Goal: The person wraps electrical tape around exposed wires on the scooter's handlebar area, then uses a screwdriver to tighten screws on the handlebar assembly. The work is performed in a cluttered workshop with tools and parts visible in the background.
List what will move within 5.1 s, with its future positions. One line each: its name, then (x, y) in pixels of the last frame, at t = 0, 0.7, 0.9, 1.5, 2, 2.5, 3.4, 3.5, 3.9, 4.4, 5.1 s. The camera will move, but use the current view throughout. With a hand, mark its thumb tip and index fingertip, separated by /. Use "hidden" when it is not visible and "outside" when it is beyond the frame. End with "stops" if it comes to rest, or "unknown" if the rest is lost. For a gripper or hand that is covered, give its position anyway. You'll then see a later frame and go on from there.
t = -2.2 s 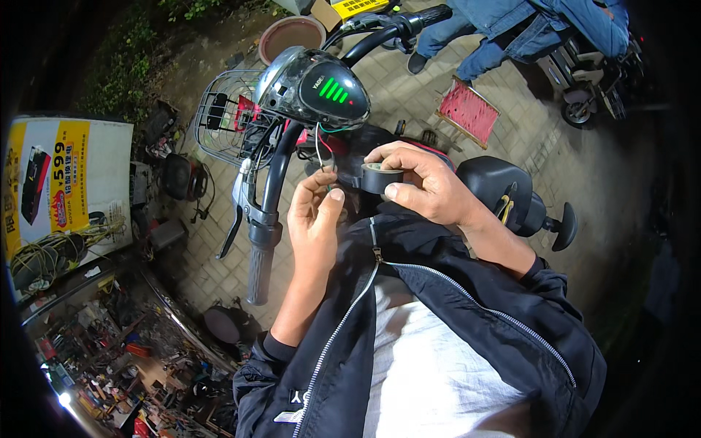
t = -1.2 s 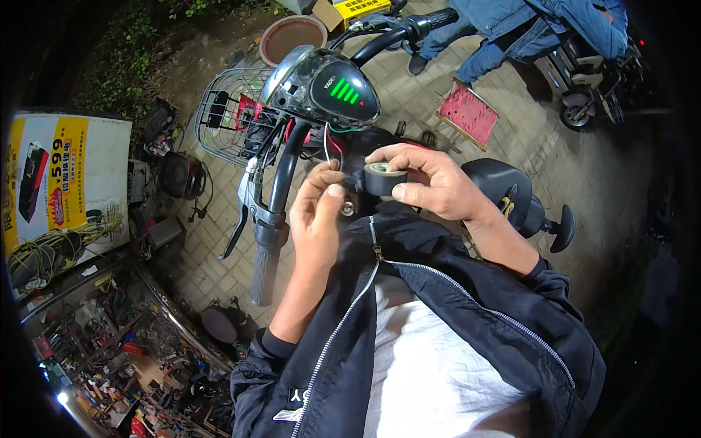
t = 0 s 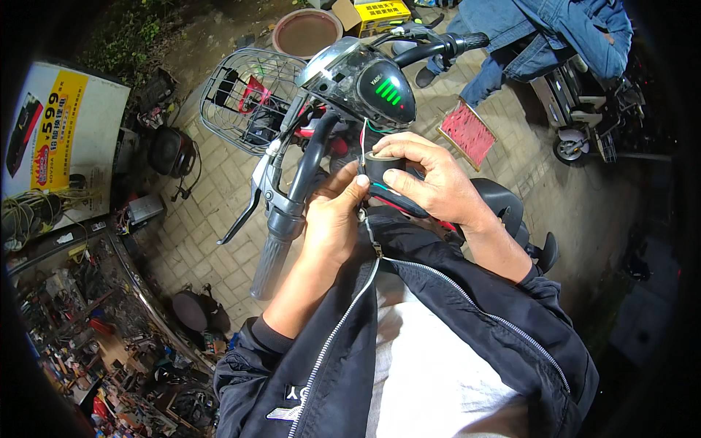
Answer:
roll of black electrical tape: (384, 169) (386, 172) (388, 172) (387, 170) (388, 164) (394, 171) (390, 163) (390, 165) (390, 167) (397, 164) (403, 188)
left hand: (364, 177)/(365, 161) (363, 182)/(359, 162) (364, 182)/(360, 162) (352, 164)/(367, 163) (353, 162)/(359, 160) (372, 190)/(373, 173) (373, 179)/(369, 166) (373, 180)/(368, 165) (371, 186)/(366, 167) (364, 184)/(362, 165) (367, 193)/(370, 184)
right hand: (389, 177)/(381, 159) (393, 181)/(382, 166) (394, 180)/(384, 163) (397, 175)/(383, 162) (398, 173)/(382, 160) (408, 174)/(388, 157) (402, 176)/(388, 157) (401, 178)/(388, 160) (399, 181)/(388, 160) (408, 174)/(397, 157) (414, 205)/(401, 184)

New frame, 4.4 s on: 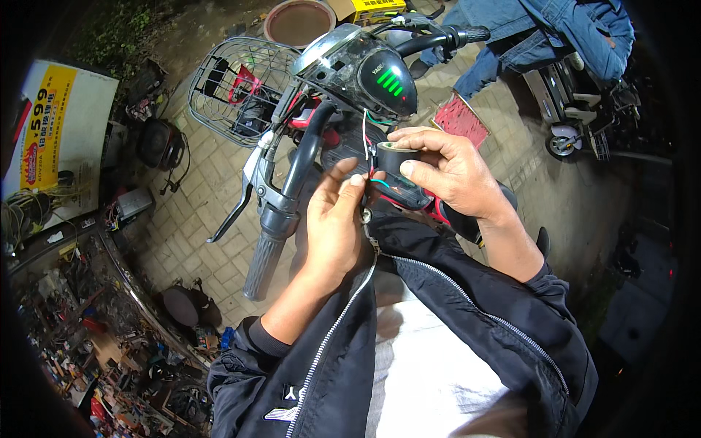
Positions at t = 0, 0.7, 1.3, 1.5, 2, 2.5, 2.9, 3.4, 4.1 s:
roll of black electrical tape: (395, 158) (402, 183) (407, 177) (411, 169) (399, 152) (379, 158) (377, 162) (378, 166) (384, 172)
left hand: (361, 178)/(358, 158) (364, 187)/(367, 178) (366, 173)/(369, 167) (363, 170)/(362, 163) (360, 166)/(361, 156) (351, 168)/(348, 164) (352, 171)/(349, 150) (353, 176)/(350, 155) (358, 189)/(357, 153)
right hand: (407, 169)/(396, 150) (414, 201)/(400, 179) (421, 184)/(410, 173) (432, 172)/(416, 165) (423, 145)/(386, 141) (392, 166)/(377, 148) (390, 174)/(373, 154) (389, 175)/(373, 156) (398, 176)/(379, 154)

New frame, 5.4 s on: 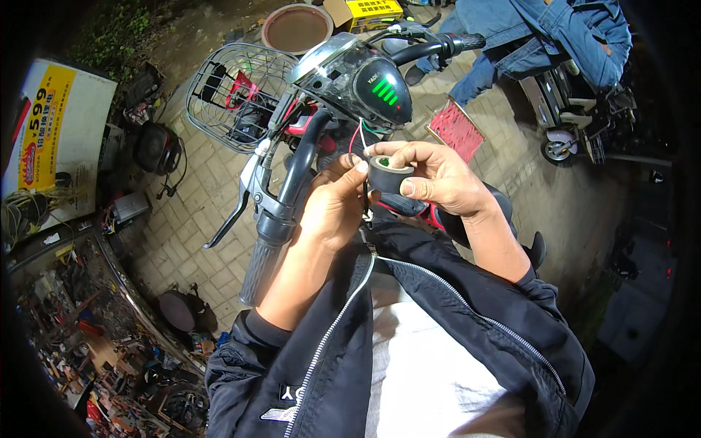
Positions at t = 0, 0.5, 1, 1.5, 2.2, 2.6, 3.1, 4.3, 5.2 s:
roll of black electrical tape: (389, 174) (384, 155) (381, 152) (369, 162) (389, 165) (391, 165) (392, 165) (367, 141) (367, 163)
left hand: (362, 164)/(360, 163) (354, 158)/(355, 144) (360, 159)/(363, 148) (353, 148)/(348, 141) (364, 165)/(359, 163) (365, 160)/(361, 158) (366, 161)/(363, 161) (345, 146)/(344, 139) (361, 161)/(355, 140)
right hand: (402, 189)/(390, 170) (373, 153)/(370, 152) (374, 140)/(368, 144) (378, 176)/(365, 144) (382, 182)/(384, 167) (384, 185)/(382, 163) (385, 187)/(387, 162) (361, 137)/(360, 134) (372, 174)/(359, 156)

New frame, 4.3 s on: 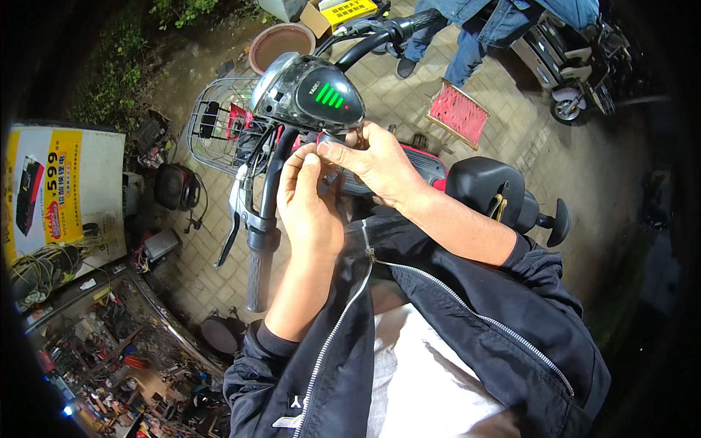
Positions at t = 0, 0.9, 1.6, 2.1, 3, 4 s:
roll of black electrical tape: (332, 147) (348, 166) (361, 179) (355, 162) hidden (377, 169)
bundle of red, white and green wires: (319, 142) (326, 144) (346, 139) (341, 130) hidden (327, 146)
left hand: (312, 157)/(312, 149) (330, 167)/(327, 148) (346, 154)/(344, 162) (338, 140)/(340, 137) (283, 141)/(299, 139) (340, 162)/(340, 162)
right hand: (321, 145)/(327, 141) (348, 177)/(335, 162) (378, 175)/(364, 162) (372, 125)/(357, 128) (313, 139)/(315, 147) (359, 191)/(370, 163)

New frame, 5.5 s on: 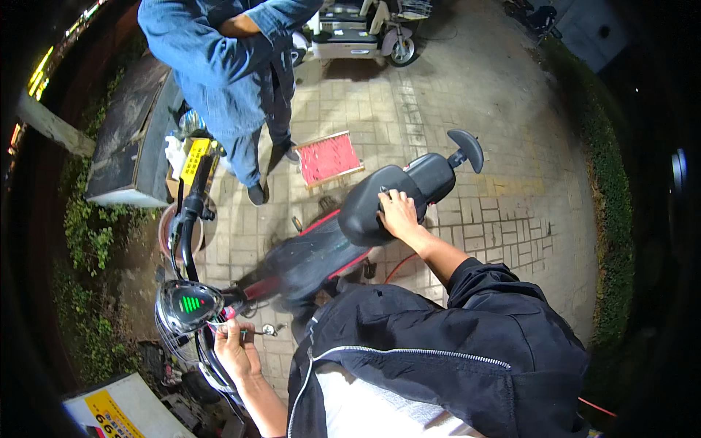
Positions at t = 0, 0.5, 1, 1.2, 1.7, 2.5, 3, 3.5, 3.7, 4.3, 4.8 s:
left hand: (230, 321)/(228, 325) (223, 329)/(226, 322) (218, 323)/(224, 315) (209, 322)/(218, 314) (215, 325)/(222, 321) (249, 323)/(234, 317) (255, 328)/(244, 316) (256, 343)/(252, 337) (256, 344)/(253, 336) (258, 332)/(253, 324) (245, 328)/(239, 322)
right hand: (380, 215)/(381, 195) (314, 160)/(319, 129) (241, 321)/(226, 314) (238, 323)/(218, 318) (240, 319)/(231, 315) (270, 330)/(270, 327) (266, 318)/(268, 320) (240, 296)/(237, 290) (238, 293)/(230, 283) (240, 305)/(239, 302) (241, 317)/(242, 316)

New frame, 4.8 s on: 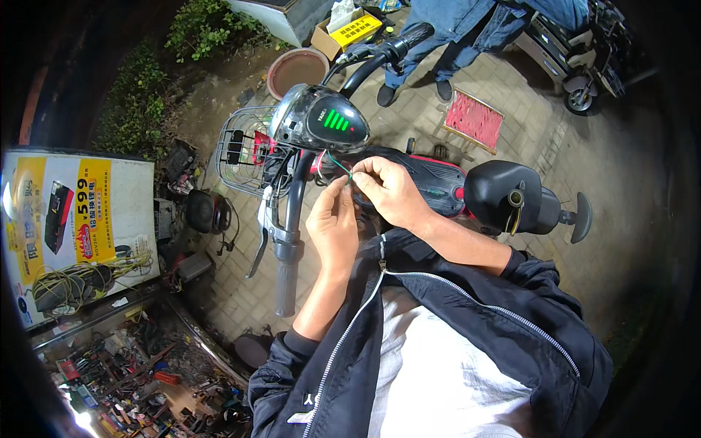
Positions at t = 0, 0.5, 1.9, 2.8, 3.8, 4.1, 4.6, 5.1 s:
left hand: (347, 189)/(345, 179) (341, 188)/(339, 177) (341, 186)/(340, 181) (345, 178)/(347, 178) (347, 174)/(344, 168) (343, 176)/(343, 167) (350, 183)/(348, 169) (353, 178)/(348, 182)
right hand: (356, 176)/(353, 176) (351, 177)/(346, 178) (349, 181)/(333, 174) (365, 188)/(355, 167) (358, 178)/(354, 171) (357, 183)/(353, 173) (361, 180)/(356, 174) (367, 182)/(360, 175)

